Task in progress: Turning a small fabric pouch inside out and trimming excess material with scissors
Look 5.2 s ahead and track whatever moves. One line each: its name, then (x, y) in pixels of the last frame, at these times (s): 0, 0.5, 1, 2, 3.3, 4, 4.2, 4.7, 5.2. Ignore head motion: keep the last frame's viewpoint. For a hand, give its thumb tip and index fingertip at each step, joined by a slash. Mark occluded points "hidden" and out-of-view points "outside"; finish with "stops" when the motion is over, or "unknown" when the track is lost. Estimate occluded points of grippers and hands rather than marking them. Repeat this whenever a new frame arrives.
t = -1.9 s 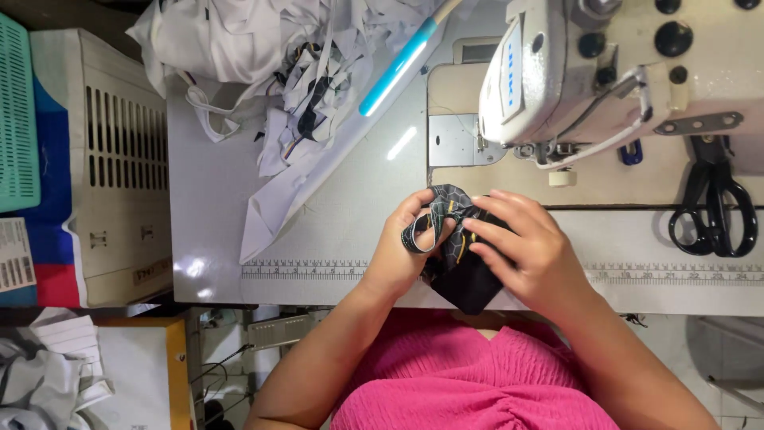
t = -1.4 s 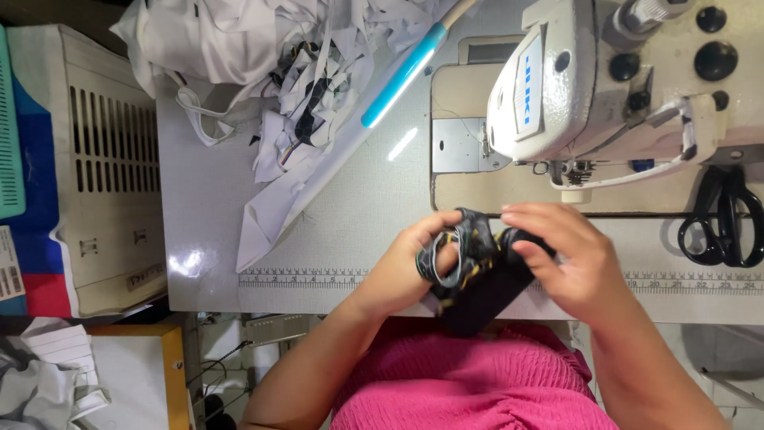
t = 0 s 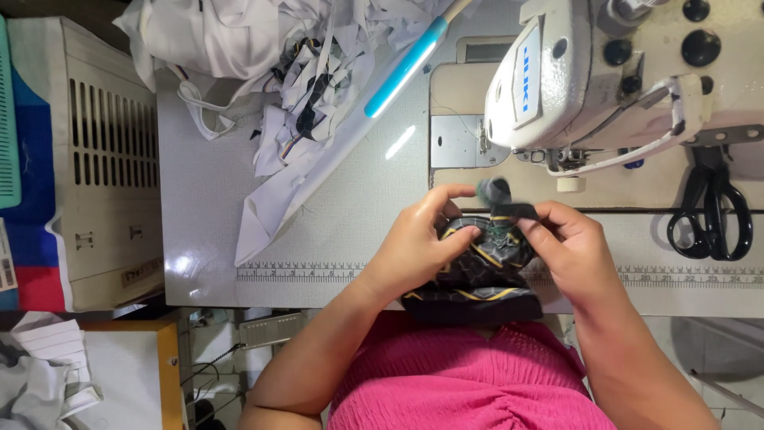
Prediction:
black and yellow patterned fabric pouch: (474, 265) (450, 263) (465, 255) (416, 208) (418, 203) (420, 195) (417, 191) (416, 183) (413, 181)
left hand: (471, 231)/(472, 192) (475, 218)/(477, 215) (475, 253)/(466, 225) (468, 217)/(470, 194) (476, 191)/(467, 188) (481, 185)/(474, 183) (478, 184)/(473, 181) (476, 174)/(472, 169) (473, 172)/(469, 167)
right hand: (524, 221)/(515, 222) (529, 222)/(528, 211) (518, 224)/(512, 206) (489, 200)/(501, 165) (487, 201)/(482, 188) (492, 196)/(485, 181) (492, 197)/(484, 183) (494, 185)/(483, 166) (496, 183)/(483, 163)

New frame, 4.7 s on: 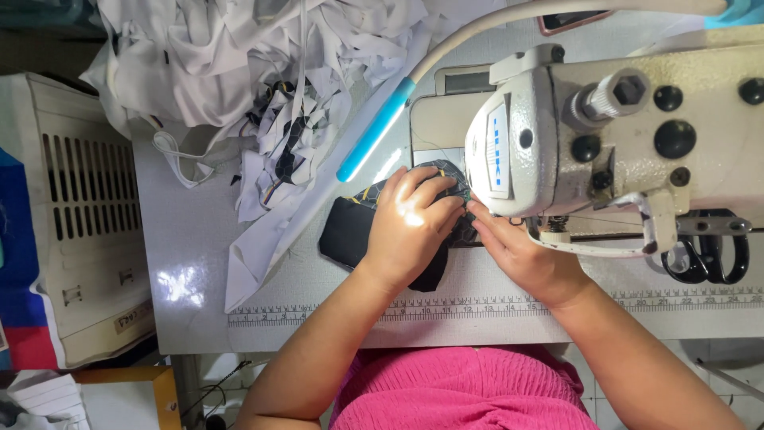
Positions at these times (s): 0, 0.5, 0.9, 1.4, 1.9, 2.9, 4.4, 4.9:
black and yellow patterned fabric pouch: (401, 220) (398, 217) (397, 221) (397, 226) (399, 225) (404, 212) (402, 191) (403, 195)
left hand: (462, 206)/(458, 201) (459, 204)/(454, 199) (459, 208)/(455, 203) (461, 213)/(456, 207) (460, 212)/(456, 207) (462, 198)/(457, 190) (454, 240)/(457, 211) (449, 219)/(447, 223)
right hand: (480, 221)/(468, 202) (482, 217)/(468, 198) (474, 220)/(461, 206) (476, 228)/(468, 215) (480, 230)/(469, 216) (486, 218)/(480, 200) (505, 218)/(481, 210) (489, 226)/(480, 221)

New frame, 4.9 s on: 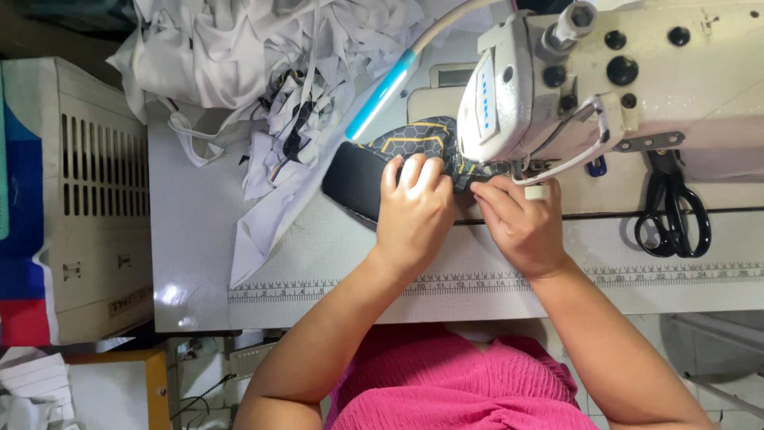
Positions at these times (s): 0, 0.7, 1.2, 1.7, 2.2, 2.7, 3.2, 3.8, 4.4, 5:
black and yellow patterned fabric pouch: (402, 165) (401, 158) (409, 159) (405, 167) (406, 175) (406, 177) stops
left hand: (443, 190)/(441, 192) (447, 188)/(448, 168) (438, 179)/(438, 185) (458, 172)/(451, 176) (443, 179)/(434, 175) (446, 187)/(450, 170) (446, 188)/(451, 174) (444, 189)/(448, 176) (444, 188)/(440, 180) (445, 188)/(448, 176)
right hand: (480, 191)/(471, 186) (471, 179)/(468, 171) (473, 193)/(469, 186) (473, 196)/(464, 193) (481, 197)/(474, 195) (481, 198)/(473, 195) (480, 196)/(473, 198) (475, 207)/(462, 198) (476, 203)/(467, 197) (474, 199)/(467, 195)

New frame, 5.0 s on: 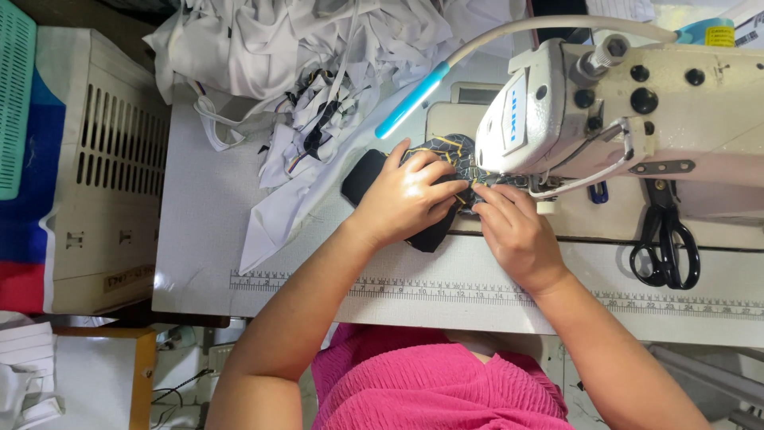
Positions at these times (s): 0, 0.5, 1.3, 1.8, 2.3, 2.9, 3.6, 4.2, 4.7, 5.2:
black and yellow patterned fabric pouch: (417, 186) (416, 186) (417, 162) (415, 162) (413, 165) (413, 161) (417, 152) stops
left hand: (455, 197)/(459, 186) (454, 197)/(459, 184) (451, 180)/(451, 167) (464, 193)/(463, 186) (463, 208)/(454, 188) (459, 211)/(464, 188) (455, 224)/(460, 193) (452, 187)/(459, 173) (446, 197)/(458, 182) (446, 197)/(460, 181)
right hand: (482, 210)/(476, 205) (482, 209)/(479, 202) (485, 195)/(481, 186) (485, 192)/(479, 186) (484, 191)/(478, 185) (488, 194)/(479, 185) (496, 189)/(475, 182) stops

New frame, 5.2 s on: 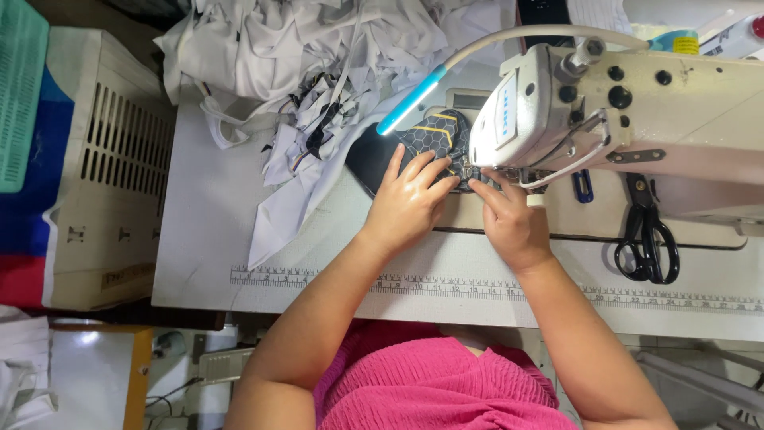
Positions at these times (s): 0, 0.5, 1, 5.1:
black and yellow patterned fabric pouch: (413, 150) (415, 158) (414, 154) (415, 170)
left hand: (442, 197)/(455, 182) (437, 205)/(463, 187) (440, 204)/(461, 188) (439, 220)/(456, 207)
right hand: (491, 194)/(468, 182) outside (728, 274)/(739, 238) unknown

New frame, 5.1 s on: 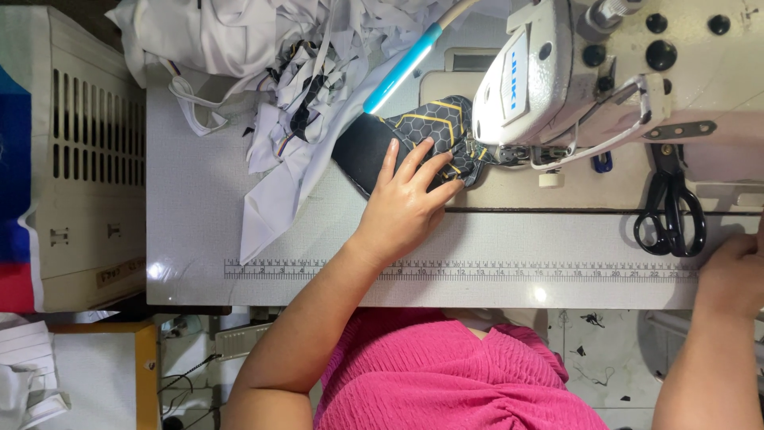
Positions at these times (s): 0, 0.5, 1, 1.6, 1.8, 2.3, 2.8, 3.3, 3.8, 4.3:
black and yellow patterned fabric pouch: (412, 146) (412, 145) (410, 151) (410, 160) (411, 163) (408, 158) (409, 156) (410, 157) (411, 158) (414, 162)
left hand: (440, 200)/(459, 185) (439, 201)/(458, 186) (435, 208)/(454, 192) (455, 169)/(457, 159) (452, 175)/(456, 164) (450, 170)/(452, 156) (456, 170)/(457, 162) (457, 173)/(454, 162) (456, 175)/(455, 165) (460, 182)/(459, 166)

